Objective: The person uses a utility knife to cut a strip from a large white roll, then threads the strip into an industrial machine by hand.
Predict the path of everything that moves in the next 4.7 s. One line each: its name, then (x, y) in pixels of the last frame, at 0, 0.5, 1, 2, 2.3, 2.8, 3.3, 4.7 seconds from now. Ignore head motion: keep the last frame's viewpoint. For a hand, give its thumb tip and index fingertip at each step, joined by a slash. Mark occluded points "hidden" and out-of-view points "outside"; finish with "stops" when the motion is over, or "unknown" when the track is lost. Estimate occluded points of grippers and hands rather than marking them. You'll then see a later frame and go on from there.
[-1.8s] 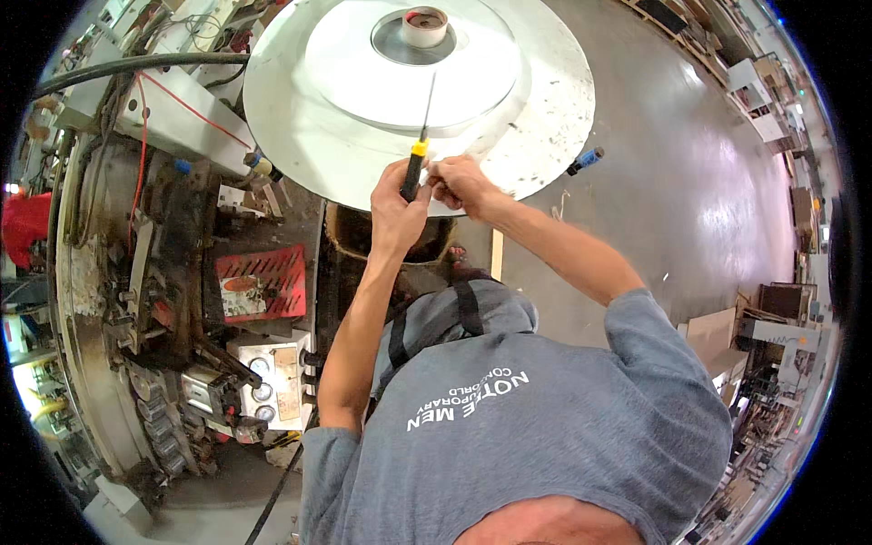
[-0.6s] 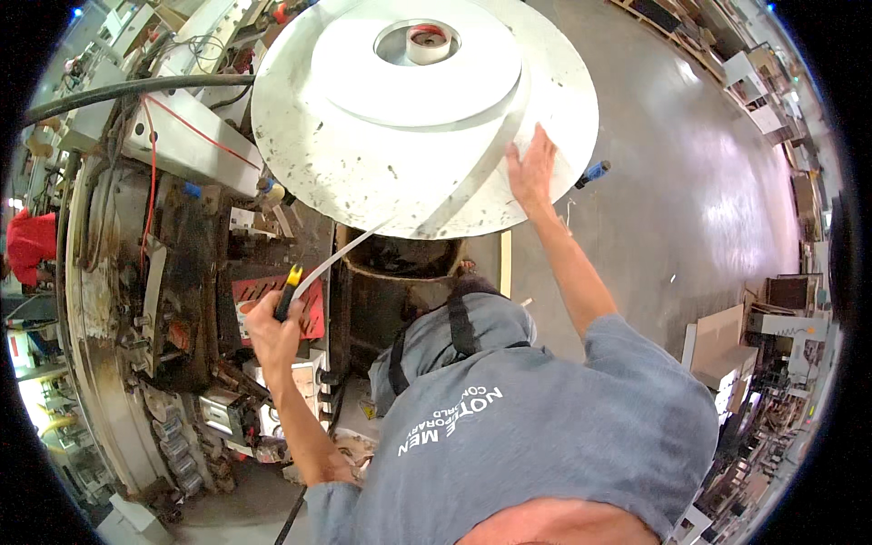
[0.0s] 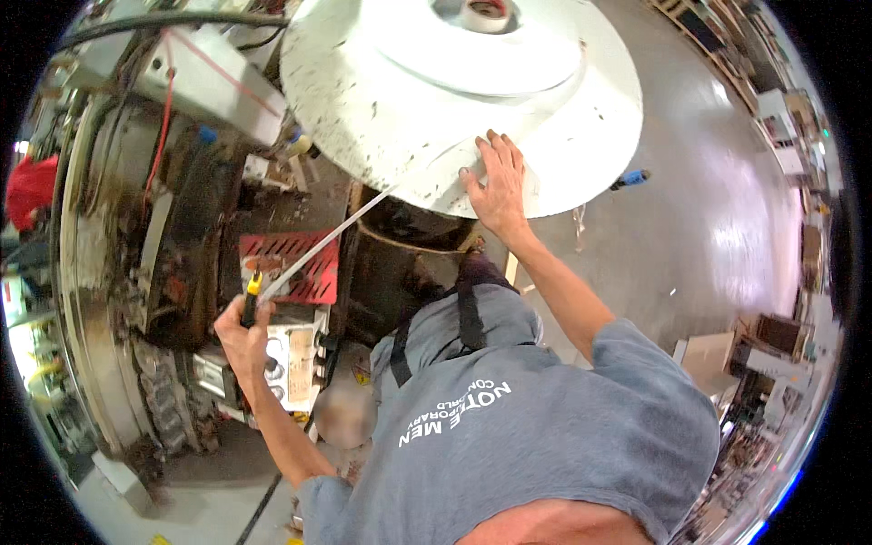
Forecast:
yellow and black utility knife: (252, 293) (190, 307) (152, 324) (134, 364) (251, 235) hidden hidden (308, 172)
white edge banding strip: (320, 247) (272, 250) (243, 257) (236, 203) (280, 115) (263, 116) (211, 159) (198, 141)
large white edge banding roll: (480, 34) (465, 49) (402, 62) (446, 37) (447, 22) (445, 9) (425, 8) (439, 22)
round white turntable plate: (463, 89) (464, 92) (455, 88) (452, 82) (457, 86) (455, 87) (438, 84) (453, 72)
left hand: (267, 303)/(264, 305) (203, 318)/(202, 323) (170, 333)/(168, 334) (162, 353)/(158, 347) (269, 263)/(275, 281) (328, 175)/(314, 176) (323, 190)/(316, 185) (249, 107)/(250, 100)
right hand: (467, 173)/(484, 142) (485, 227)/(477, 168) (441, 205)/(423, 158) (329, 208)/(318, 202) (341, 153)/(331, 148) (344, 159)/(330, 151) (316, 177)/(302, 165) (271, 82)/(254, 82)

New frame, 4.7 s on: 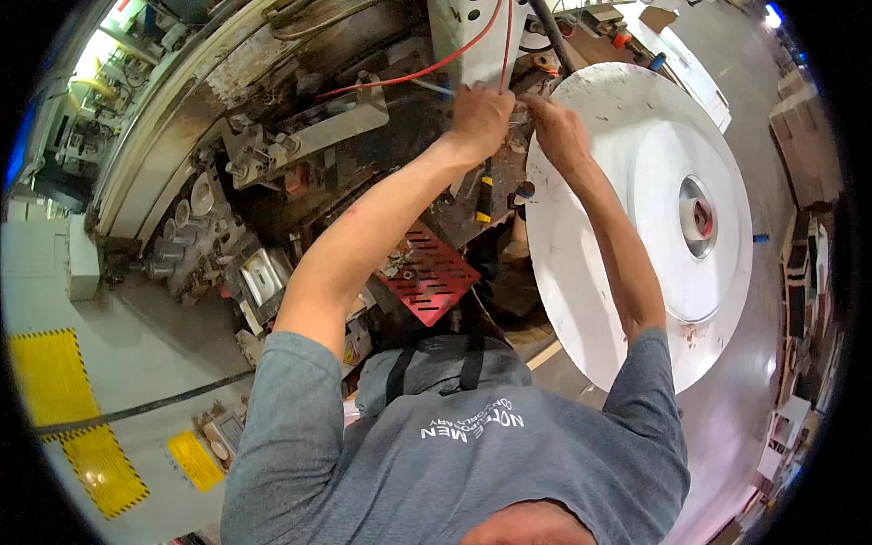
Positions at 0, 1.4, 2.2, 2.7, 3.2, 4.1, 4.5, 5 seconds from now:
white edge banding strip: (433, 87) (417, 109) (414, 133) (379, 150) (381, 157) (361, 121) (348, 120) (351, 121)
large white edge banding roll: (681, 218) (677, 203) (688, 240) (675, 237) (668, 219) (633, 149) stops
left hand: (499, 110)/(503, 104) (398, 143)/(388, 140) (385, 192)/(383, 192) (355, 200)/(353, 199) (369, 192)/(366, 190) (414, 165)/(401, 149) (412, 131)/(398, 120) (348, 223)/(337, 212)
right hand: (535, 113)/(522, 97) (446, 102)/(434, 89) (494, 240)/(498, 207) (530, 259)/(535, 224) (452, 182)/(432, 152) (419, 118)/(408, 102) (417, 108)/(405, 91) (400, 101)/(380, 83)

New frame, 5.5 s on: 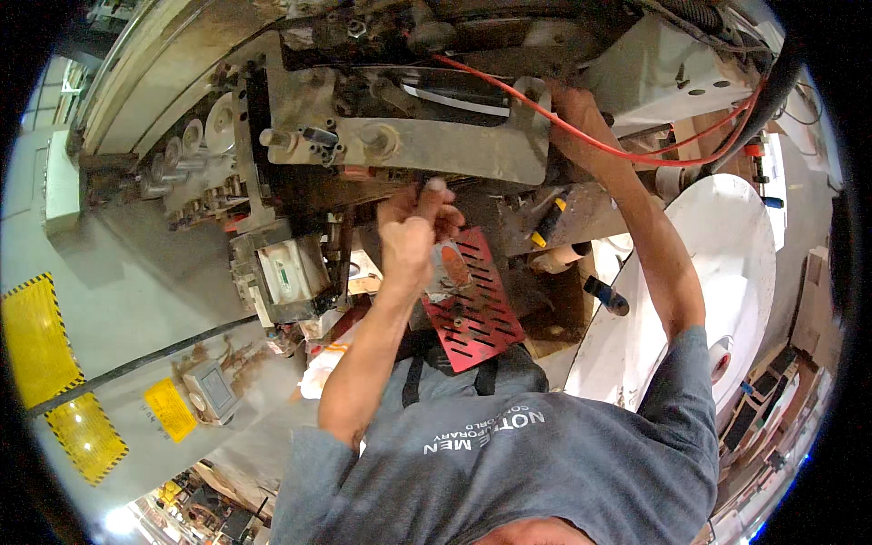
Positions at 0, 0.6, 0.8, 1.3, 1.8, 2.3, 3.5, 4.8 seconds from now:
white edge banding strip: (456, 102) (446, 103) (451, 94) (445, 99) (436, 98) (469, 114) (448, 106) (595, 149)
left hand: (437, 181)/(444, 199) (466, 180)/(468, 197) (464, 180)/(466, 193) (465, 183)/(466, 198) (461, 184)/(467, 197) (464, 186)/(470, 201) (464, 185)/(470, 202) (542, 189)/(547, 144)
right hand: (543, 121)/(539, 95) (516, 105)/(516, 53) (529, 107)/(527, 55) (569, 107)/(556, 86) (540, 102)/(529, 88) (545, 96)/(516, 82) (536, 100)/(521, 81) (673, 171)/(668, 149)

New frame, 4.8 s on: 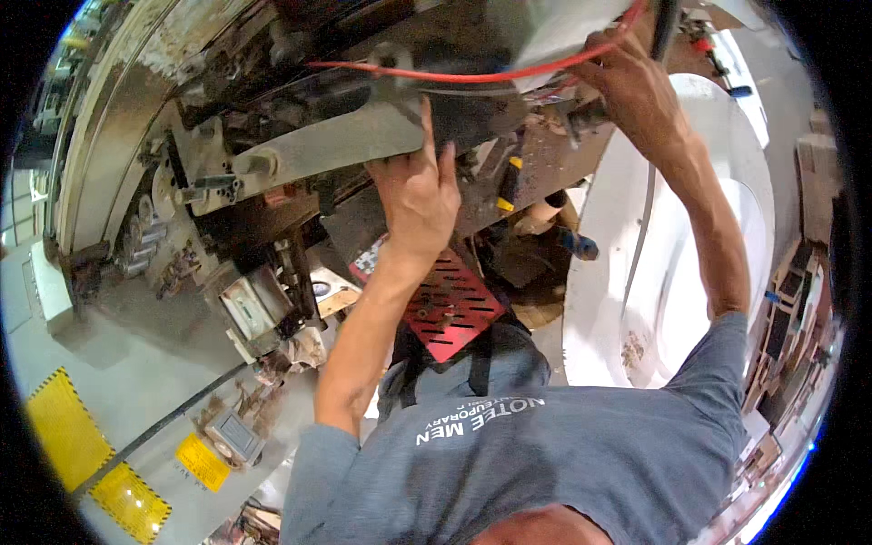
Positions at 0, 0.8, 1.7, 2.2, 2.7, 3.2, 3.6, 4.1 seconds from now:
white edge banding strip: (490, 93) (489, 119) (516, 95) (457, 74) (450, 64) (432, 70) (371, 87) (367, 94)
left hand: (451, 154)/(432, 108) (448, 141)/(449, 149) (477, 99)/(469, 123) (453, 92)/(445, 90) (423, 212)/(405, 185) (327, 199)/(321, 196) (355, 180)/(362, 186) (359, 188)/(372, 190)
right hand: (593, 84)/(578, 63) (603, 168)/(604, 151) (593, 182)/(581, 156) (570, 88)/(548, 59) (509, 48)/(489, 36) (474, 55)/(465, 47) (456, 72)/(459, 64) (480, 63)/(437, 49)

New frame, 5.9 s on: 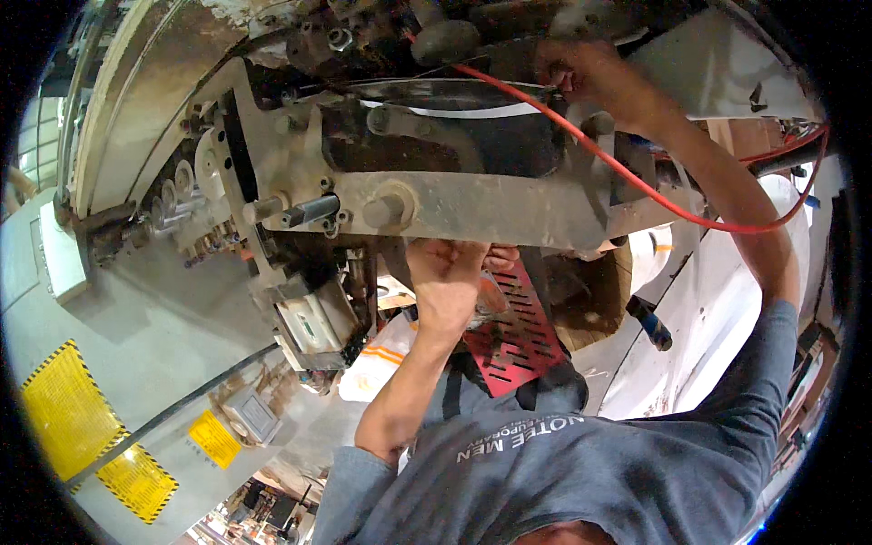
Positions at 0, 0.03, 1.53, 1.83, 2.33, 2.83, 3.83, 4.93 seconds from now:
white edge banding strip: (456, 112) (458, 112) (451, 112) (447, 112) (450, 101) (477, 105) (606, 227) (658, 349)
left hand: (486, 229)/(490, 229) (487, 229)/(491, 228) (482, 230)/(489, 227) (480, 224)/(496, 227) (485, 225)/(495, 224) (484, 221)/(501, 227) (466, 218)/(480, 215) (558, 349)/(586, 370)
right hand: (558, 86)/(540, 77) (555, 83)/(538, 74) (579, 89)/(564, 78) (566, 85)/(534, 65) (583, 87)/(559, 72) (578, 91)/(558, 77) (684, 295)/(679, 283) (703, 371)/(718, 368)

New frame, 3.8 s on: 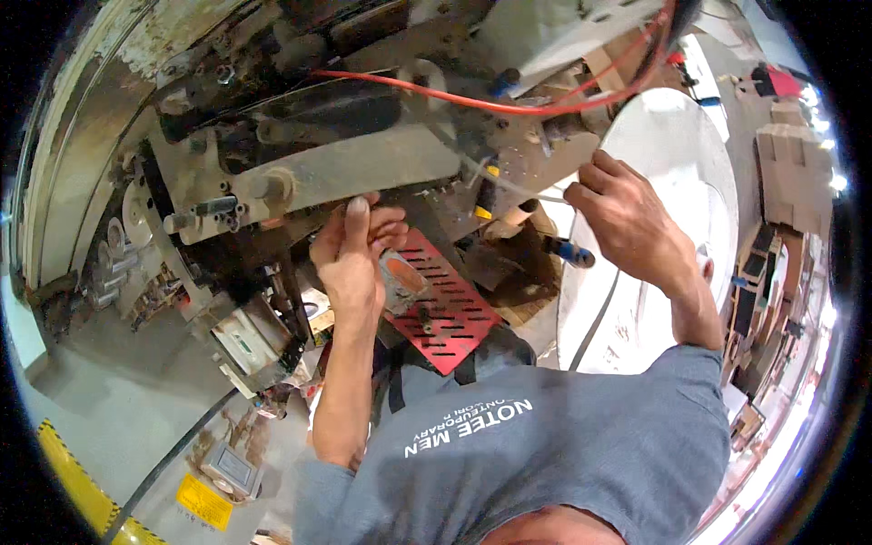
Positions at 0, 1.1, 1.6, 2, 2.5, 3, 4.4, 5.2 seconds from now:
white edge banding strip: (490, 174) (557, 238) (568, 254) (556, 232) (551, 237) (522, 205) (449, 87) (547, 94)
left hand: (360, 202)/(374, 199) (448, 261)/(494, 285) (468, 296)/(490, 263) (437, 260)/(441, 204) (407, 261)/(413, 212) (430, 239)/(435, 204) (413, 156)/(407, 158) (394, 140)/(390, 137)
right hand: (590, 209)/(580, 201) (632, 261)/(641, 245) (660, 253)/(662, 234) (660, 258)/(660, 236) (661, 257)/(660, 235) (620, 233)/(612, 210) (477, 78)/(458, 62) (444, 101)/(437, 86)

